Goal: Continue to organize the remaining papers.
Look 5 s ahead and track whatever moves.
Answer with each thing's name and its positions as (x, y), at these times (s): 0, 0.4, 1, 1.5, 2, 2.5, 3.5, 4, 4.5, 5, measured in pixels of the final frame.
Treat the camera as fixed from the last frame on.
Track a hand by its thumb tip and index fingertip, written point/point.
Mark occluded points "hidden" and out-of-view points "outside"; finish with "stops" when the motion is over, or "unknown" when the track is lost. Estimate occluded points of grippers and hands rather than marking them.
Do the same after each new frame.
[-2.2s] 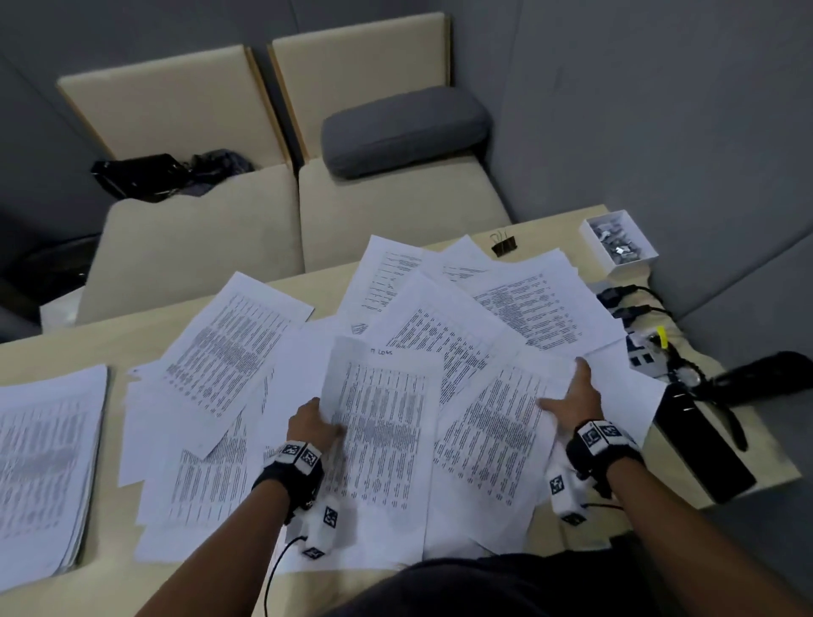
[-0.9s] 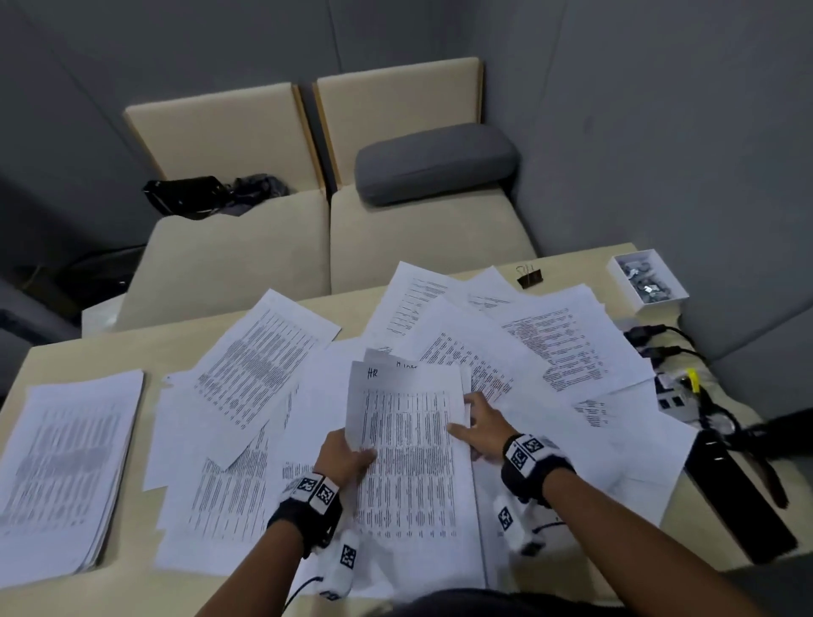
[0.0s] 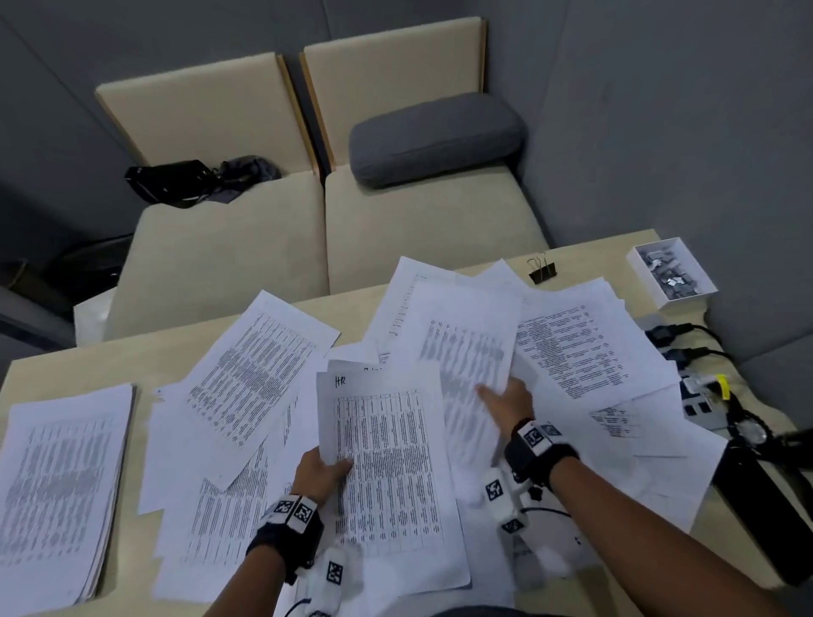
stack of printed papers: (387, 473) (390, 453) (424, 476) (421, 471) (429, 465) (426, 473) (415, 384) (406, 383) (406, 450) (413, 457)
printed sheet marked HR: (387, 473) (390, 453) hidden hidden hidden hidden hidden hidden hidden hidden
few printed table sheets: (457, 375) (524, 330) (431, 480) (424, 474) (433, 469) hidden hidden hidden hidden hidden
printed sheet with blank back: (578, 439) (578, 439) (578, 439) (532, 434) (484, 363) (432, 467) hidden hidden hidden hidden
printed table sheet: (578, 346) (578, 346) (578, 346) (578, 346) (578, 346) (578, 346) (578, 346) (578, 346) (558, 353) (549, 337)
left hand: (352, 461)/(344, 463) (353, 434)/(349, 440) (358, 417)/(387, 430) (373, 459)/(363, 458) (386, 451)/(378, 443) (404, 440)/(401, 440) (401, 402)/(387, 376) (385, 389)/(384, 378) (355, 444)/(356, 449) (364, 446)/(368, 451)
right hand: (479, 386)/(486, 385) (559, 315)/(560, 305) (457, 448)/(466, 436) (547, 426)/(582, 381) (469, 394)/(474, 364) (385, 490)/(395, 458) (472, 406)/(481, 396) (478, 405)/(480, 394) (585, 384)/(629, 405) (546, 383)/(610, 373)

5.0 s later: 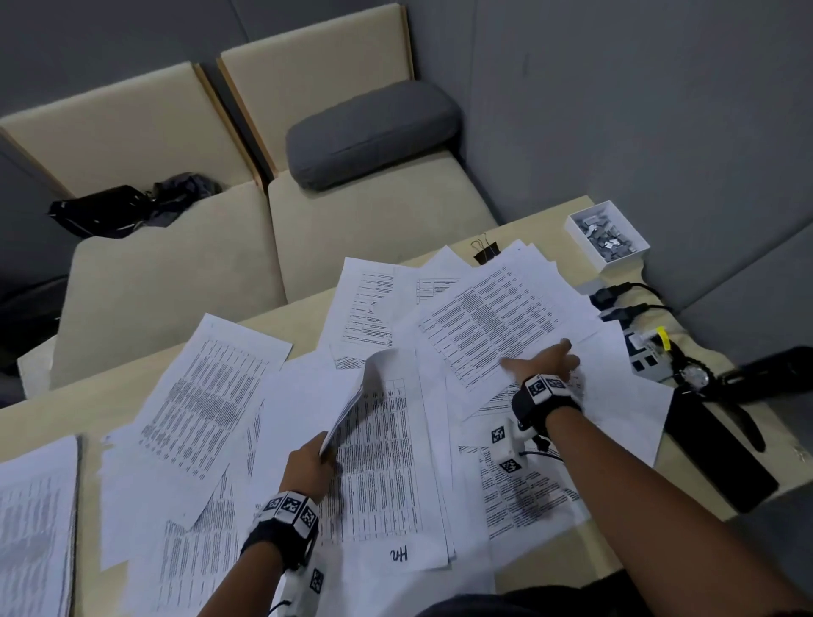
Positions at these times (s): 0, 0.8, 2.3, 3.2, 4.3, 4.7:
stack of printed papers: (381, 458) (379, 464) (396, 480) (394, 455) (392, 471) (393, 469)
printed table sheet: (493, 318) (497, 286) (396, 474) hidden hidden hidden
printed table sheet: hidden hidden (489, 302) (397, 451) (392, 471) (393, 469)
bunch of printed sheets marked HR: hidden hidden hidden (533, 391) (520, 398) (584, 387)
left hand: (330, 456)/(334, 461) (333, 455)/(329, 465) (348, 454)/(337, 468) (342, 421)/(353, 437) (354, 464)/(346, 463) (352, 460)/(345, 457)
right hand: (501, 362)/(560, 343) (532, 312)/(532, 301) (507, 320)/(517, 323) (441, 443)/(449, 416) (608, 402)/(615, 393) (701, 382)/(695, 378)

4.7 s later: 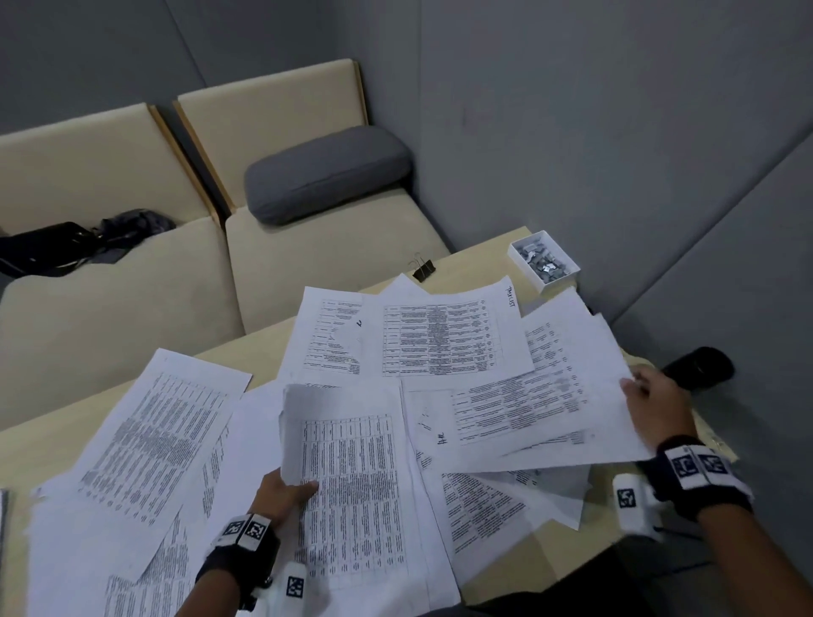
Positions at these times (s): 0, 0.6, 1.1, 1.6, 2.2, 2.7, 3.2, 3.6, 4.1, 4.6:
stack of printed papers: (358, 494) (326, 391) (401, 460) (350, 437) (303, 384) (299, 399) (303, 407) (296, 417) (298, 397) (296, 393)
printed table sheet: (358, 494) (326, 391) hidden hidden hidden hidden hidden hidden hidden hidden
bunch of printed sheets marked HR: (533, 397) (531, 396) (408, 466) (354, 440) hidden hidden hidden hidden hidden hidden
left hand: (316, 488)/(308, 485) (282, 388)/(277, 398) (305, 387)/(336, 394) (287, 424)/(285, 425) (264, 414)/(241, 382) (227, 399)/(218, 377) (193, 376)/(195, 382) (178, 367)/(178, 378) (130, 462)/(203, 401) (261, 399)/(228, 365)
right hand: (628, 383)/(624, 380) (581, 274)/(562, 270) (421, 316)/(422, 323) (414, 303)/(425, 275) (337, 386)/(361, 346) (346, 394)/(356, 369) (349, 396)/(368, 347) (339, 389)/(348, 353) (335, 376)/(351, 346) (322, 393)/(349, 361)

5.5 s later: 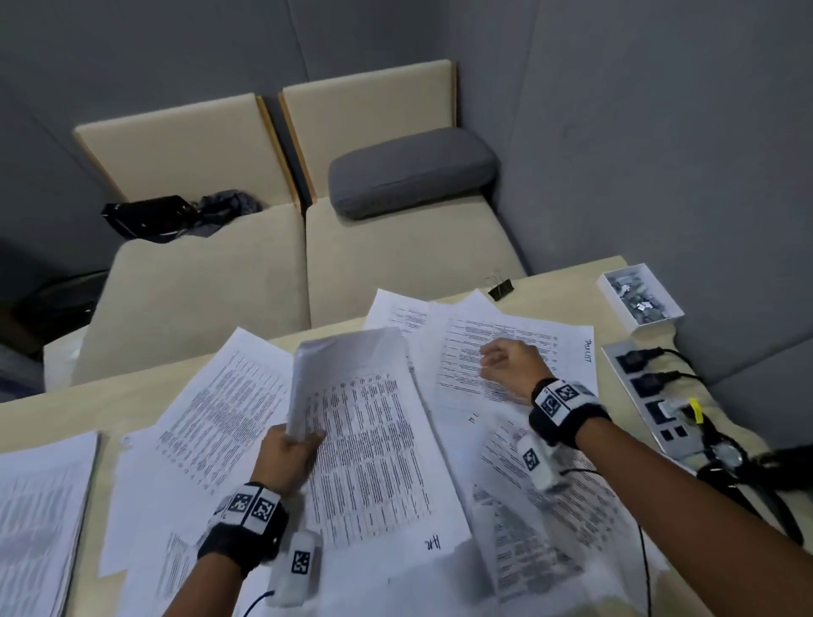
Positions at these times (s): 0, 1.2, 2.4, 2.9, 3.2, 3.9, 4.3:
stack of printed papers: (368, 458) (365, 490) (385, 529) (387, 527) (390, 529) (368, 542) (394, 535)
printed sheet marked Task List: (508, 363) hidden (386, 552) (395, 537) (393, 553) outside hidden
pair of sheets marked HR and IT Logs: hidden (556, 447) (547, 433) (529, 442) (549, 477) (432, 456) (399, 525)
left hand: (325, 432)/(315, 450) (328, 469)/(315, 483) (352, 511)/(337, 518) (350, 513)/(334, 526) (350, 513)/(335, 525) (350, 507)/(341, 508) (351, 478)/(358, 482)
right hand: (483, 373)/(481, 357) (602, 356)/(608, 359) (491, 462)/(499, 467) (562, 444)/(584, 394) (565, 421)/(581, 431) (494, 427)/(516, 464) (456, 495)/(480, 519)

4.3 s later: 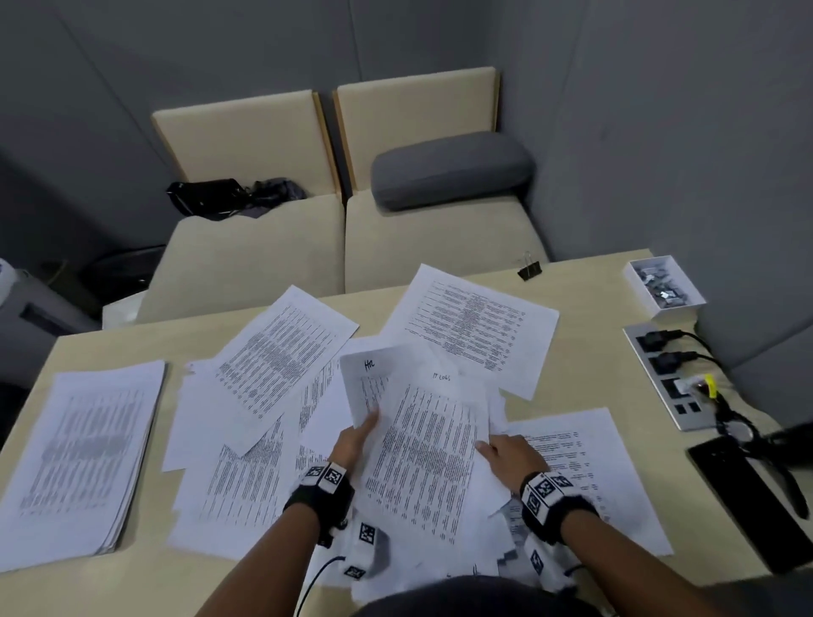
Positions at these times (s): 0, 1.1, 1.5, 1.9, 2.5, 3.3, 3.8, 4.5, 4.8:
stack of printed papers: (419, 464) (418, 370) (393, 371) (378, 362) (356, 373) (285, 466) (286, 471) (269, 480) (262, 489)
pair of sheets marked HR and IT Logs: (426, 452) (417, 371) hidden hidden hidden hidden hidden hidden hidden
printed sheet with blank back: hidden (395, 527) (395, 527) (395, 527) (395, 527) (320, 418) (29, 431) outside (88, 486)
left hand: (386, 407)/(389, 421) (377, 377)/(368, 360) (361, 387)/(350, 354) (354, 376)/(339, 350) (320, 418)/(321, 428) (248, 480)/(239, 488) (251, 487)/(248, 478) (242, 472)/(243, 458) (220, 483)/(218, 479)
right hand: (477, 438)/(498, 460) (451, 366)/(468, 354) (432, 376)/(443, 340) (406, 384)/(415, 360) (388, 454)/(394, 429) (423, 425)/(438, 400) (320, 403)/(328, 389) (243, 494)/(259, 487) (378, 411)/(407, 392)

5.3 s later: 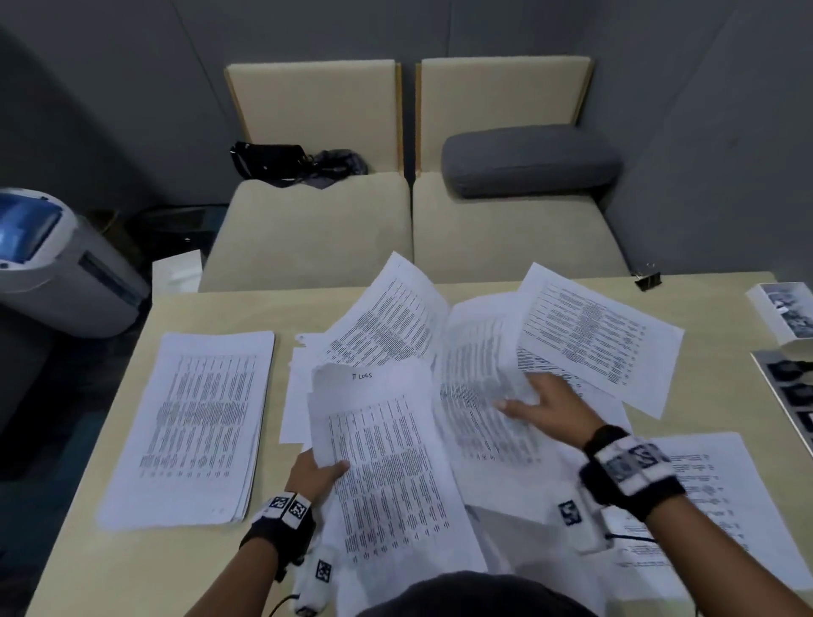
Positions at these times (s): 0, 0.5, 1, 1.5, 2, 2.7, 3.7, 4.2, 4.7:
stack of printed papers: (387, 477) (373, 486) (398, 419) (409, 405) (390, 433) (415, 413) (416, 431) (409, 406) (413, 402)
printed table sheet: (489, 394) (418, 457) (398, 413) (406, 394) hidden hidden hidden hidden hidden
printed table sheet: (591, 333) (591, 333) (591, 333) (592, 352) (429, 409) (420, 418) (419, 441) (413, 413) (416, 404)
printed table sheet: (384, 324) (384, 324) (384, 324) (384, 324) (384, 324) (410, 307) (432, 294) (436, 294) (480, 230)
left hand: (350, 463)/(341, 457) (313, 420)/(338, 434) (365, 419)/(363, 410) (378, 396)/(371, 392) (359, 367)/(377, 378) (359, 390)/(359, 389) (354, 401)/(353, 400) (353, 379)/(355, 377) (358, 370)/(361, 367)
right hand: (496, 401)/(504, 400) (455, 439)/(470, 415) (496, 374)/(499, 366) (516, 351)/(539, 331) (376, 360)/(382, 357) (464, 306)/(467, 308) (474, 311)/(501, 301) (480, 298)/(485, 289) (537, 211)/(549, 180)

